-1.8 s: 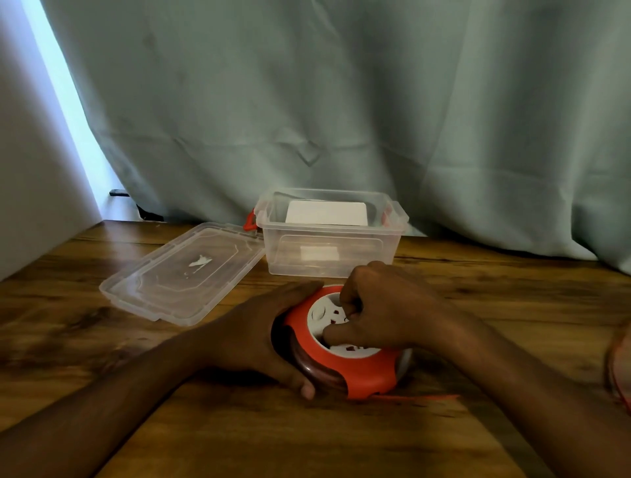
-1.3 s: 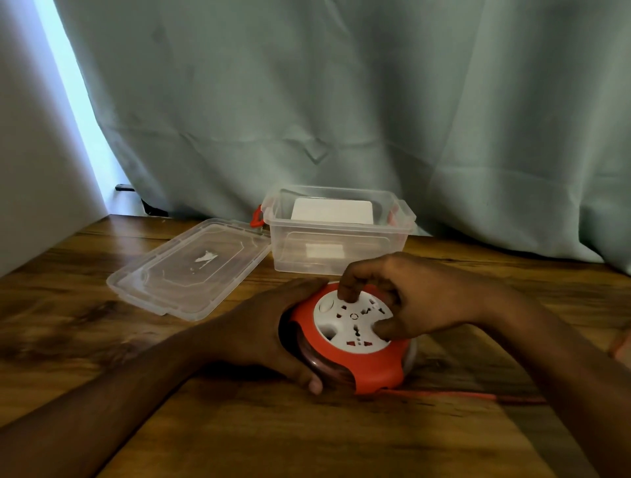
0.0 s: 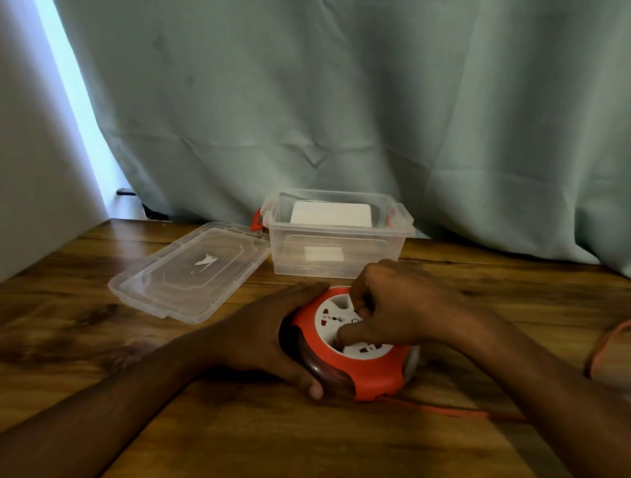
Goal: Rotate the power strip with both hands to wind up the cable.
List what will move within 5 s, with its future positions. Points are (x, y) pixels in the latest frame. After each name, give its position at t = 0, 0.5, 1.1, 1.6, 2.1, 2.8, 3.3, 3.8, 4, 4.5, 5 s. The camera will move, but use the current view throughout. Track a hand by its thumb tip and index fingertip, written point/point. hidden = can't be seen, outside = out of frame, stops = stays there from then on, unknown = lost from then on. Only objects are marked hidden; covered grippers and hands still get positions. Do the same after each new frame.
right hand: (333, 334)/(366, 320) (374, 336)/(344, 300) (369, 340)/(347, 293) (332, 332)/(368, 327) (375, 331)/(337, 297) (349, 346)/(379, 314) (348, 322)/(353, 312) (378, 334)/(349, 283) (361, 344)/(355, 277) (332, 331)/(367, 318) (376, 331)/(345, 297)

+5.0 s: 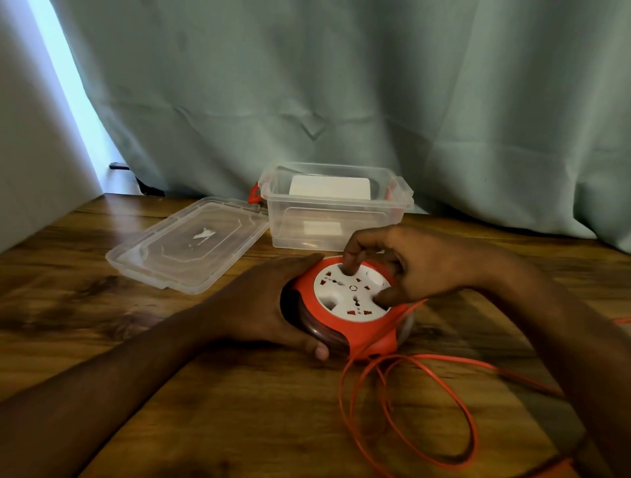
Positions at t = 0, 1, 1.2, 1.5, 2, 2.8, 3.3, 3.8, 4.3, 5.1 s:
right hand: (374, 299)/(344, 267) (345, 286)/(378, 278) (392, 379)/(399, 377) (357, 382)/(387, 375) (512, 420)/(503, 397) (392, 299)/(365, 263) (373, 301)/(336, 266) (357, 311)/(356, 280) (322, 297)/(355, 286) (353, 309)/(344, 255)

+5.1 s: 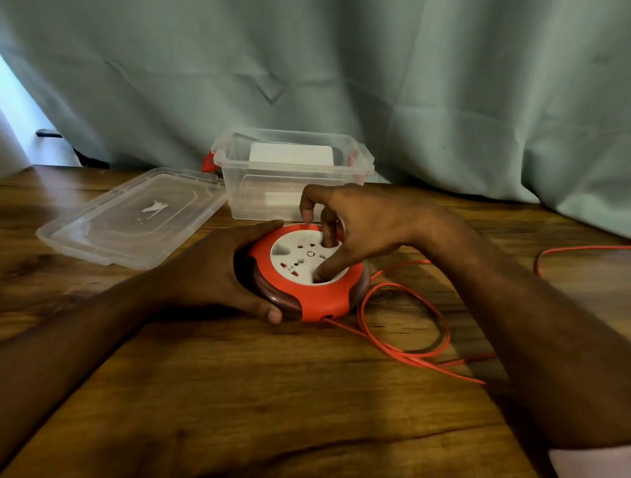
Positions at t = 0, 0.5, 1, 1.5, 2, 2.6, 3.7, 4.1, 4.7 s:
right hand: (314, 275)/(304, 222) (284, 263)/(320, 250) (333, 264)/(303, 230) (301, 271)/(324, 247) (305, 256)/(299, 240) (321, 272)/(296, 221) (335, 265)/(304, 231) (317, 275)/(317, 248) (293, 272)/(320, 253)

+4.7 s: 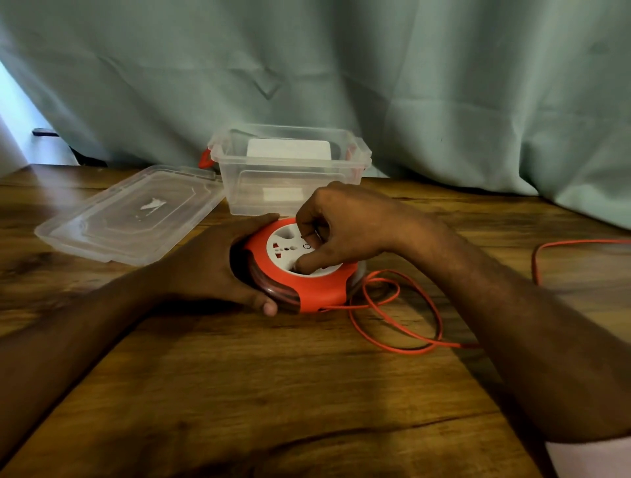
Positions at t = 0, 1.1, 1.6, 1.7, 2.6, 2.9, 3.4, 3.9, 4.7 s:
round red and white power strip reel with cable: (305, 264) (307, 264) (306, 264) (306, 263) (307, 265) (307, 271) (310, 274) (300, 253) (279, 219)
left hand: (278, 308)/(287, 211) (277, 311)/(284, 212) (281, 307)/(286, 210) (282, 306)/(287, 210) (281, 311)/(290, 218) (276, 316)/(290, 218) (273, 318)/(292, 222) (275, 288)/(278, 207) (261, 221)/(259, 197)
right hand: (292, 266)/(318, 247) (334, 255)/(302, 222) (302, 267)/(326, 243) (296, 266)/(324, 246) (329, 261)/(299, 232) (332, 264)/(321, 222) (299, 275)/(324, 250) (293, 247)/(319, 233) (342, 294)/(282, 272)

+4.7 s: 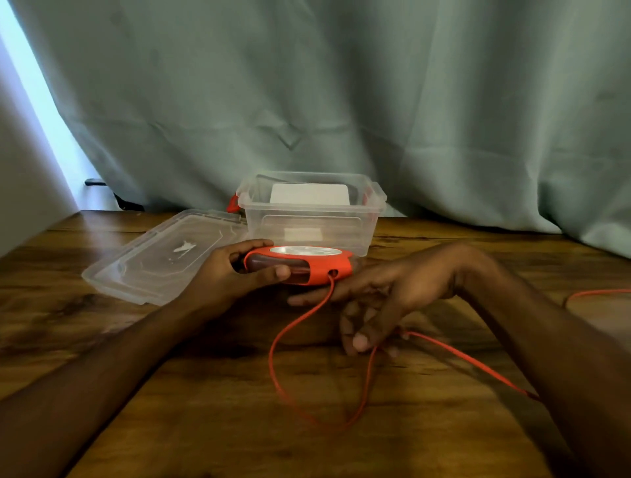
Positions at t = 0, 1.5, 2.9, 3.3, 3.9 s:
round red and white power strip reel with cable: (302, 265) (319, 297) (321, 296) (291, 251) (303, 276)
left hand: (286, 270)/(283, 243) (292, 340)/(298, 257) (307, 338)/(304, 251) (273, 267)/(272, 230) (293, 297)/(289, 247)
right hand: (363, 341)/(305, 317) (346, 293)/(311, 264) (304, 267)/(331, 280) (375, 215)/(379, 238) (414, 292)/(415, 279)

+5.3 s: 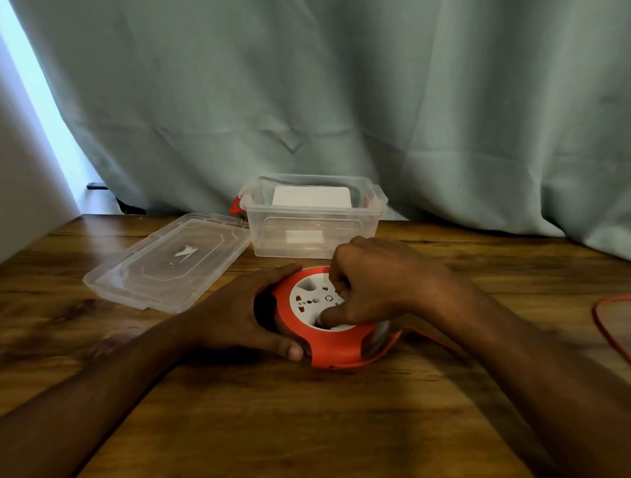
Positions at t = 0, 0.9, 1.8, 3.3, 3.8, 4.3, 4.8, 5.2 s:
left hand: (300, 356)/(308, 262) (300, 355)/(310, 261) (306, 362)/(320, 268) (303, 365)/(316, 266) stops
right hand: (313, 319)/(339, 291) (348, 315)/(315, 265) (300, 309)/(316, 302) (326, 305)/(336, 289) (356, 314)/(322, 259) (330, 327)/(354, 296) (320, 306)/(348, 294) (357, 313)/(346, 281)

